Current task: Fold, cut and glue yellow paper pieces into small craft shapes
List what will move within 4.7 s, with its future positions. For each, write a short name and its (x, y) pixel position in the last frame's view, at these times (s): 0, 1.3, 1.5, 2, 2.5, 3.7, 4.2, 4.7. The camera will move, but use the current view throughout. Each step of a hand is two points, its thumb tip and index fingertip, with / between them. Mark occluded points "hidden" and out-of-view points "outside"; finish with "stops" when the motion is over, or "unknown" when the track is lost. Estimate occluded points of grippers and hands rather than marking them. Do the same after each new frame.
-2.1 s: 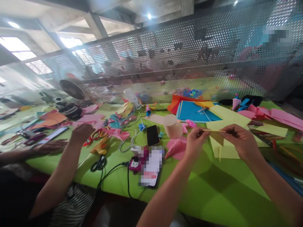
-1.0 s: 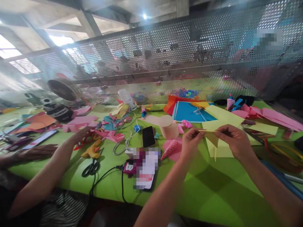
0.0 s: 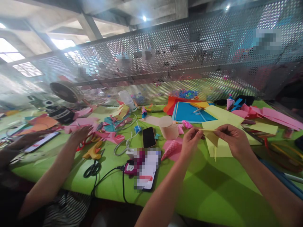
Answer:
folded yellow paper piece: (211, 136) (210, 135) (209, 136) (209, 137) (209, 137) (202, 138) stops
blue paper cone craft: (238, 103) (238, 103) (238, 103) (238, 103) (238, 103) hidden (239, 95) (230, 98)

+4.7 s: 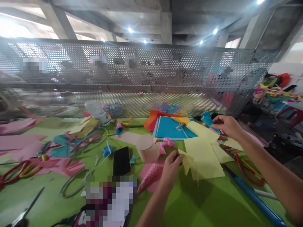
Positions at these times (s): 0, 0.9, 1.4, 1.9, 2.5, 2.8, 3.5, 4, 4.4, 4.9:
folded yellow paper piece: (186, 160) (186, 159) (186, 159) (186, 159) (187, 157) (189, 160) (195, 165) stops
blue paper cone craft: (208, 119) (203, 122) (208, 119) (212, 117) (200, 124) stops
left hand: (185, 154)/(184, 158) (185, 153)/(184, 156) (185, 153)/(183, 157) (185, 153)/(184, 156) (184, 153)/(183, 156) (187, 155)/(186, 158) (192, 159)/(191, 160) stops

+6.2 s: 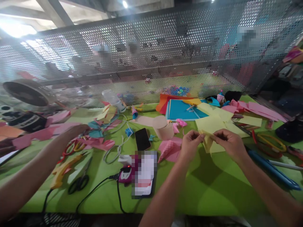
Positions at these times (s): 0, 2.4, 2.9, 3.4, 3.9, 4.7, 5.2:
pink hot glue gun: (296, 152) (280, 147) (222, 145) (218, 144) stops
right hand: (212, 135)/(214, 136) (274, 154)/(267, 152) (226, 152)/(219, 149) (224, 151)/(218, 149) (223, 150)/(217, 149) (224, 150)/(219, 149) (224, 150)/(220, 150)

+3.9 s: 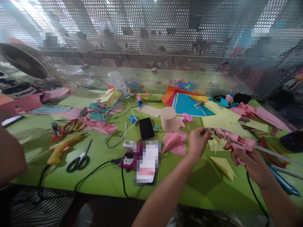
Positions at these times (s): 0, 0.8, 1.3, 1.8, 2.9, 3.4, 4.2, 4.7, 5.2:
pink hot glue gun: (238, 141) (239, 141) (239, 141) (239, 141) (241, 141) (243, 142) (247, 143) (246, 142) (249, 144)
right hand: (235, 149)/(227, 147) (236, 149)/(229, 148) (235, 149)/(229, 149) (236, 149)/(230, 151) (237, 150)/(233, 152) (239, 150)/(234, 154) (242, 150)/(238, 154) stops

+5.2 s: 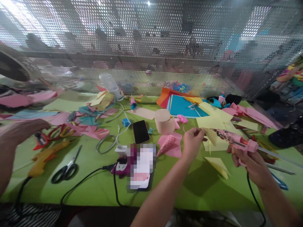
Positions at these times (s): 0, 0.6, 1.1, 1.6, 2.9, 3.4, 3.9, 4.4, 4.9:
folded yellow paper piece: (218, 166) (218, 166) (218, 166) (218, 166) (218, 166) (218, 166) (218, 166) (220, 167) (219, 141)
pink hot glue gun: (240, 143) (249, 143) (248, 143) hidden outside outside outside (301, 157) (301, 157)
right hand: (236, 150)/(233, 154) (245, 151)/(239, 154) (244, 151)/(238, 153) unknown

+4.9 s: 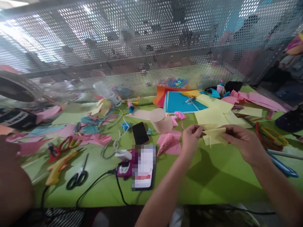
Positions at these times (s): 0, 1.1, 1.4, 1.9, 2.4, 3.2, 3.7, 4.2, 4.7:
folded yellow paper piece: (207, 129) (210, 131) (211, 131) stops
left hand: (203, 128)/(204, 129) (209, 130)/(210, 130) (209, 130)/(211, 130) (209, 131)/(212, 129) (210, 131)/(212, 129) stops
right hand: (221, 135)/(218, 130) (219, 130)/(220, 130) (220, 130)/(219, 130) (220, 130)/(220, 130) (220, 130)/(219, 130) (220, 130)/(220, 130) (220, 130)/(220, 129) (222, 130)/(225, 130) (224, 129)/(226, 130)

